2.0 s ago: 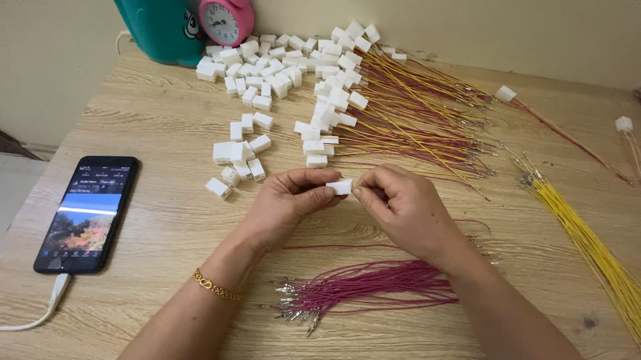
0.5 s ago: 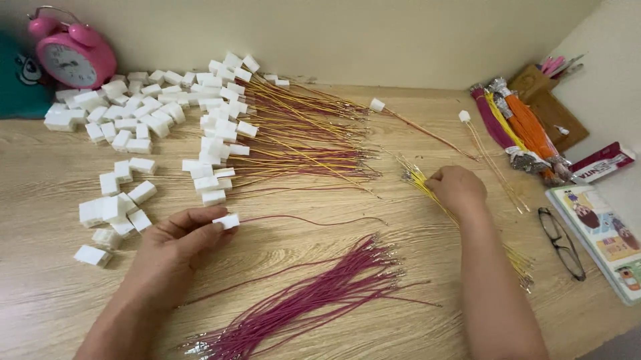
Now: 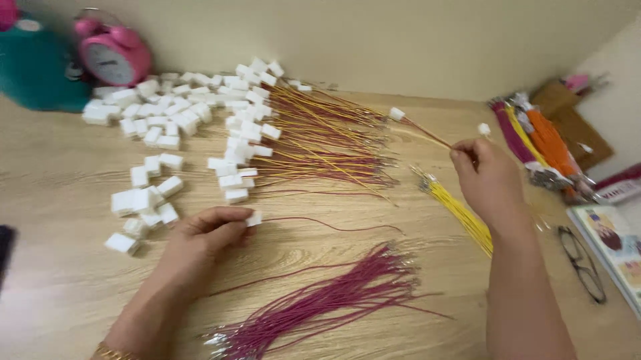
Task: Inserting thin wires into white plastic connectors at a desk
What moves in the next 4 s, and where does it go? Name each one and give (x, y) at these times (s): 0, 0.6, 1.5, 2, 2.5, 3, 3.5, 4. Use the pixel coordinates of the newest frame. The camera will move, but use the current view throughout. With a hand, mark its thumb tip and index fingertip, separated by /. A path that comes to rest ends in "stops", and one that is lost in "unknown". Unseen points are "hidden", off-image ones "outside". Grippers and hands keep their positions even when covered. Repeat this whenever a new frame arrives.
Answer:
magenta wire: (329, 226) (312, 218) (373, 234) (372, 234) (282, 216) (285, 216) (275, 222) hidden
yellow wire: (439, 140) (312, 201) (275, 213) (277, 216) (278, 208) (281, 211) (279, 215) (288, 219)
left hand: (245, 225)/(251, 215) (245, 210)/(253, 209) (246, 208)/(256, 210) (252, 210)/(259, 216) (248, 211)/(245, 211) (250, 219)/(253, 203) (252, 219)/(256, 208) (256, 220)/(259, 209)
right hand: (458, 153)/(453, 155) (326, 206)/(323, 201) (268, 217)/(262, 214) (268, 217)/(263, 216) (289, 209)/(287, 208) (284, 211)/(286, 212) (276, 214)/(278, 215) (276, 220)/(272, 220)

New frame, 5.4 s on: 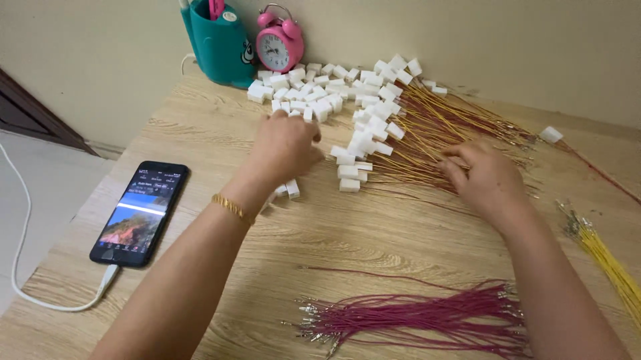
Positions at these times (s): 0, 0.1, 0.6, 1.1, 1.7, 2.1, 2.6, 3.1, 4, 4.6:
white plastic connector: hidden hidden (368, 185) (370, 212) (348, 191) (370, 203) (368, 207) (364, 203) (365, 206) (366, 208)
magenta wire: (396, 277) (396, 277) (396, 277) (396, 277) (335, 275) (394, 217) (381, 216) (398, 213) (388, 218) (387, 220)
left hand: (320, 152)/(316, 141) (314, 164)/(309, 157) (360, 182)/(367, 170) (362, 211)/(366, 196) (338, 190)/(343, 170) (363, 211)/(368, 199) (364, 205)/(366, 202) (360, 210)/(363, 188) (357, 207)/(361, 192) (361, 208)/(363, 194)
right hand: (441, 163)/(443, 155) (438, 178)/(434, 164) (380, 221)/(384, 187) (376, 219)/(380, 198) (350, 259)/(360, 254) (406, 222)/(409, 219) (388, 214)/(384, 214) (410, 214)/(405, 211) (398, 220)/(395, 219) (393, 218)/(392, 219)

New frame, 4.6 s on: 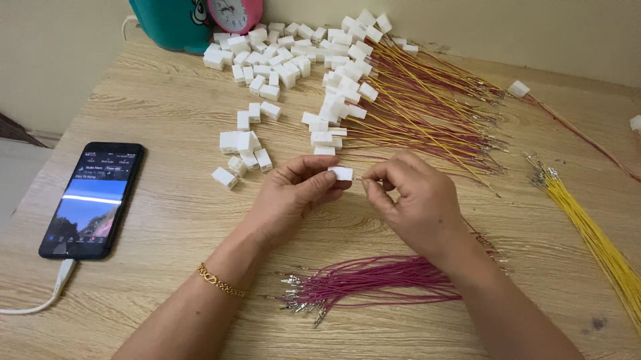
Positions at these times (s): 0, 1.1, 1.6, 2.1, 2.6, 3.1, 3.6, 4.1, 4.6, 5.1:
white plastic connector: (340, 174) (338, 180) (337, 180) (344, 184) (345, 186) (333, 181) (335, 183) (340, 185) (339, 189) (332, 180)
magenta wire: (362, 180) hidden hidden hidden hidden (415, 198) (417, 200) (386, 197) (446, 216) (362, 184)
yellow wire: hidden hidden hidden hidden hidden hidden (604, 149) (387, 160) (355, 181) (366, 178)
left hand: (335, 174)/(336, 160) (330, 181)/(327, 169) (332, 181)/(330, 172) (338, 182)/(338, 171) (338, 187)/(332, 173) (327, 182)/(325, 171) (327, 183)/(329, 173) (332, 187)/(335, 175) (342, 180)/(340, 182) (329, 172)/(332, 171)
right hand: (368, 181)/(367, 182) (361, 185)/(360, 182) (361, 187)/(354, 184) (359, 189)/(358, 187) (362, 195)/(355, 193) (568, 176)/(569, 187) (620, 164)/(611, 168) (403, 166)/(400, 159) (351, 181)/(349, 180) (369, 184)/(369, 183)

